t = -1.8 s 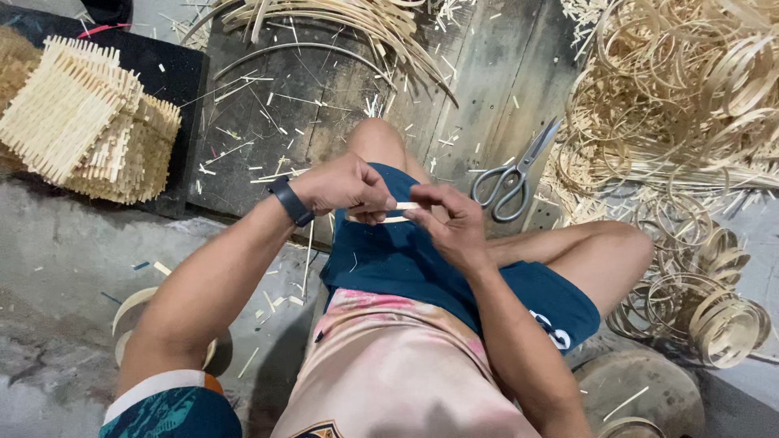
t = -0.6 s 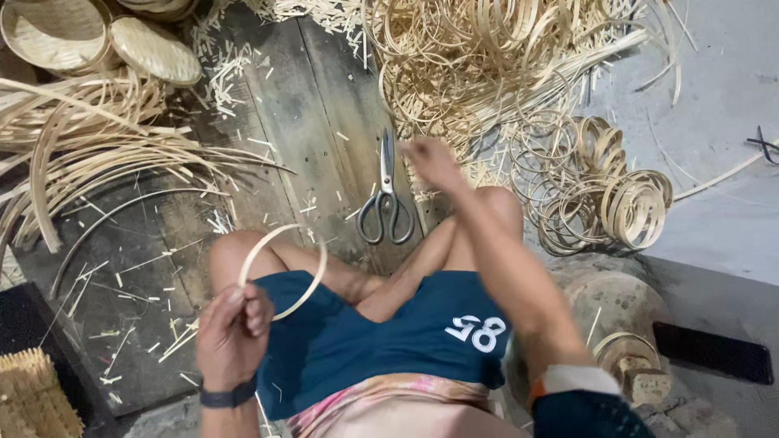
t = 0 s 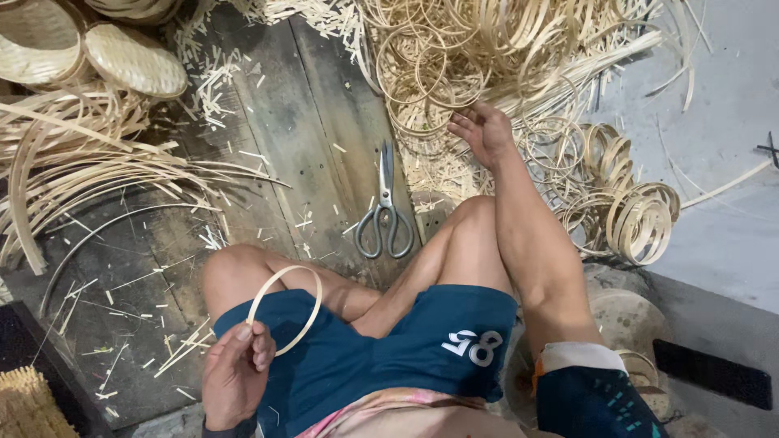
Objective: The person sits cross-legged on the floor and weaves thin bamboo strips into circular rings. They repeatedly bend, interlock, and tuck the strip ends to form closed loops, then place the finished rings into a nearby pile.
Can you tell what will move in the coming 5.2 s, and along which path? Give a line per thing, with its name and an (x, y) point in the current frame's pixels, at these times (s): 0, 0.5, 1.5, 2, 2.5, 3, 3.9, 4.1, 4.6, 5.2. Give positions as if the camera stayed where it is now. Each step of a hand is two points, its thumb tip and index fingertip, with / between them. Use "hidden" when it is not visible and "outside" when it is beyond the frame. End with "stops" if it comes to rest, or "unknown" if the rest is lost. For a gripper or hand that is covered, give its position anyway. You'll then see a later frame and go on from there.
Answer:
bamboo strip ring: (285, 310) (283, 330) (278, 321) (297, 317) (305, 312) (327, 296) (326, 295) (231, 295) (231, 305) (304, 309)
thin bamboo binding strip: hidden hidden hidden (590, 163) (494, 226) (342, 325) (346, 325) (350, 288) (341, 308) (329, 333)
bundle of straight thin bamboo strips: (578, 73) (566, 92) (552, 131) stops
left hand: (243, 330)/(262, 332) (242, 346)/(259, 344) (247, 340)/(261, 335) (267, 333)/(276, 328) (286, 335)/(302, 327) (314, 331)/(328, 323) (315, 330)/(327, 323) (229, 330)/(247, 324) (224, 337)/(240, 324) (302, 349)/(316, 336)
right hand: (479, 105)/(467, 106) (477, 120)/(493, 141) (541, 175)/(542, 175) (556, 178)/(559, 168) (379, 372)/(378, 364) (355, 329)/(359, 327) (364, 330)/(364, 324) (453, 264)/(447, 258) (501, 257)/(491, 251) (343, 344)/(343, 340)

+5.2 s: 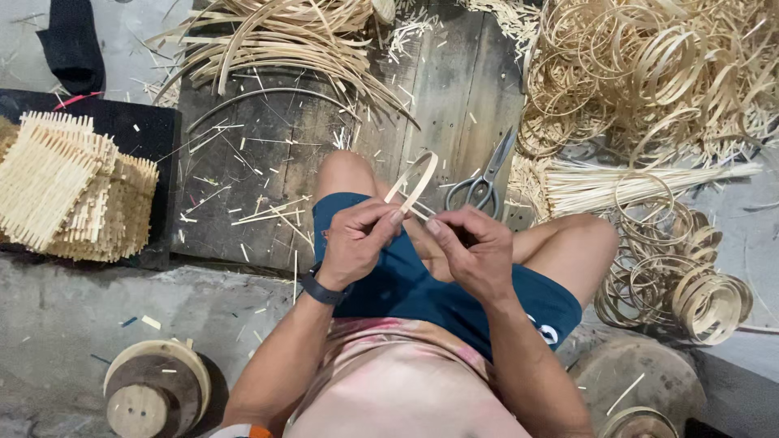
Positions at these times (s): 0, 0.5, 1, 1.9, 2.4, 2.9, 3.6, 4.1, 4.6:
bamboo strip ring: (411, 185) (426, 202) (410, 204) (435, 209) (414, 195) (445, 220) (468, 229) (401, 207) (405, 227)
thin bamboo binding strip: (422, 212) (423, 210) (438, 165) (393, 246) (368, 289) (444, 153) (519, 274) (434, 158) (456, 191)
left hand: (396, 215)/(406, 214) (407, 227)/(413, 234) (412, 233)/(414, 231) (416, 236)/(428, 237) (394, 216)/(398, 217) (425, 246)/(433, 248) (433, 249)/(439, 259) (414, 233)/(427, 225) (396, 198)/(400, 193)
right hand: (431, 223)/(432, 222) (434, 214)/(432, 213) (437, 223)/(443, 201) (405, 204)/(399, 205) (408, 264)/(406, 260) (414, 184)/(403, 198) (453, 204)/(441, 214) (432, 239)/(434, 222) (430, 285)/(426, 268)

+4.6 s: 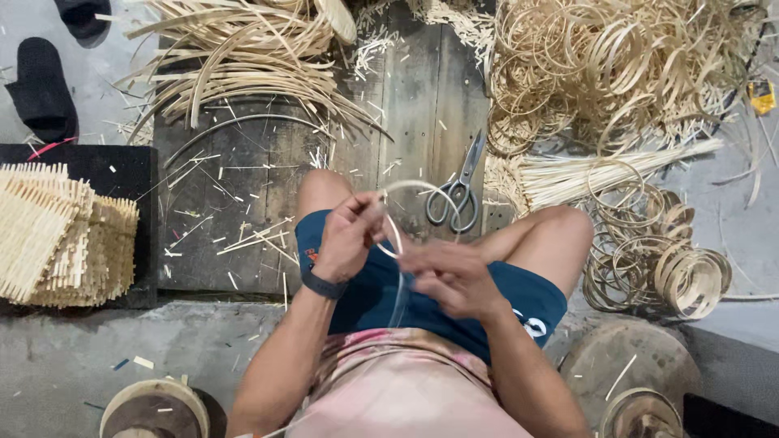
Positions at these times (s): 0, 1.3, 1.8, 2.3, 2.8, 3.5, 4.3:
bamboo strip ring: (387, 231) (413, 246) (394, 246) (403, 258) (382, 210) (380, 229) (377, 245)
thin bamboo binding strip: (432, 191) (367, 158) (343, 165) (292, 180) (326, 255) (394, 344) (384, 345)
left hand: (376, 204)/(379, 199) (402, 224)/(402, 228) (400, 231)/(403, 229) (403, 219)/(408, 226) (363, 199)/(354, 199) (357, 236)/(360, 229) (366, 242)/(364, 239)
right hand: (415, 284)/(409, 269) (416, 222)/(415, 205) (423, 226)/(424, 225) (416, 223)/(415, 218) (416, 211)/(410, 215) (371, 279)/(389, 290) (452, 204)/(486, 191)

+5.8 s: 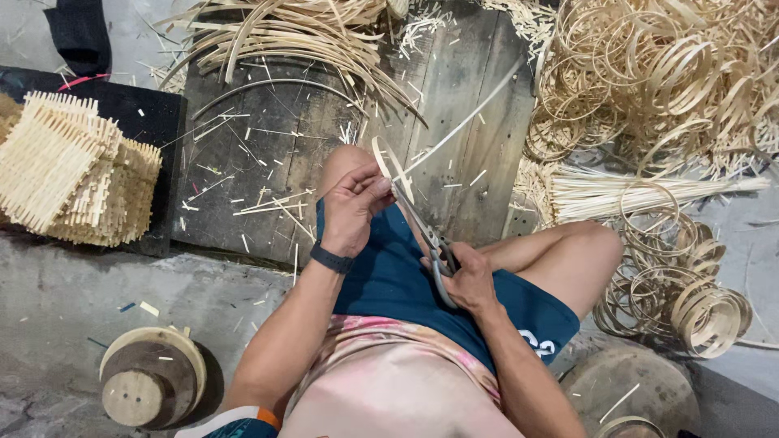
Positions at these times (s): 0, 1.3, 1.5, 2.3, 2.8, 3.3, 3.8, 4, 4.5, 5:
bamboo strip ring: (392, 170) (416, 240) (414, 234) hidden hidden hidden hidden hidden hidden hidden
thin bamboo binding strip: (463, 124) (420, 72) (420, 72) (420, 72) (416, 112) hidden hidden hidden hidden (513, 160)
metal scissors: (430, 240) (466, 171) stops
bamboo strip ring: hidden hidden hidden hidden (356, 87) (358, 86) (524, 45) (401, 141) (363, 203) (372, 227)
left hand: (381, 183)/(380, 169) (405, 195)/(394, 212) (396, 189)/(393, 206) (375, 197)/(355, 175) (370, 175)/(345, 170) (376, 178)/(353, 172) (357, 128)/(343, 108) (265, 87)/(295, 58) (237, 122)/(262, 119) (309, 170)/(305, 185)
right hand: (425, 262)/(448, 261) (442, 189)/(451, 217) (445, 205)/(435, 216) (427, 134)/(430, 118) (398, 122)/(399, 115) (403, 147)/(406, 147) (571, 204)/(574, 202) (532, 213)/(533, 212) (518, 174)/(492, 160) (455, 174)/(454, 201)

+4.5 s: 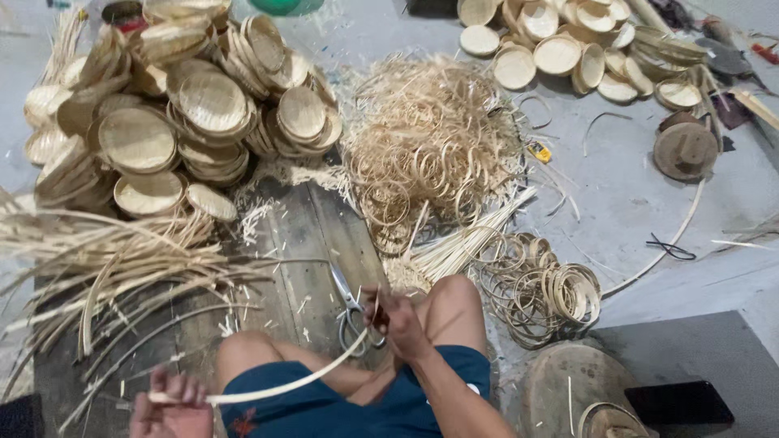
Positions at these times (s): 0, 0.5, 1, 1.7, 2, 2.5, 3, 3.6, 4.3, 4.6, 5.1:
thin bamboo binding strip: hidden (327, 294) (267, 304) outside outside outside (176, 400) hidden hidden (223, 358) (240, 373)
bamboo strip ring: (286, 388) (296, 404) (266, 403) (254, 406) (258, 408) (265, 412) (258, 363) (273, 360) (266, 359) stops
left hand: (139, 390)/(164, 373) (218, 390)/(221, 406) (204, 402)/(220, 404) (258, 394)/(259, 407) (268, 386)/(275, 395) (276, 396)/(281, 403) (248, 371)/(265, 375) (240, 376)/(259, 368) (231, 386)/(246, 379) (260, 384)/(276, 376) (259, 388)/(275, 383)
right hand: (385, 289)/(365, 290) (337, 318)/(350, 338) (283, 329)/(286, 322) (289, 381)/(258, 396) (299, 385)/(263, 397) (286, 391)/(273, 384) (279, 377)/(275, 356) (325, 342)/(328, 342) (369, 298)/(363, 312) (323, 356)/(320, 354) (338, 355)/(341, 354)

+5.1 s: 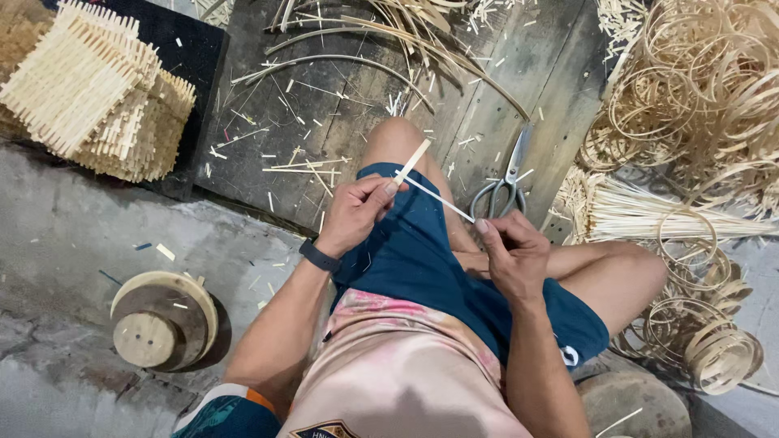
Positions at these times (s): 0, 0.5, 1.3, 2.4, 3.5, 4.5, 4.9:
bamboo strip ring: (411, 164) (419, 176) (444, 198) (485, 227) (497, 206) (492, 168) (470, 130)
left hand: (393, 186)/(406, 192) (402, 196)/(409, 204) (423, 214)/(427, 227) (452, 249)/(457, 266) (469, 227)/(472, 235) (455, 178)/(461, 178) (436, 150)/(449, 136)
right hand: (480, 224)/(480, 224) (451, 221)/(455, 202) (428, 192)/(427, 190) (444, 187)/(441, 200) (464, 172)/(457, 173) (469, 161)/(465, 164) (472, 209)/(472, 206)

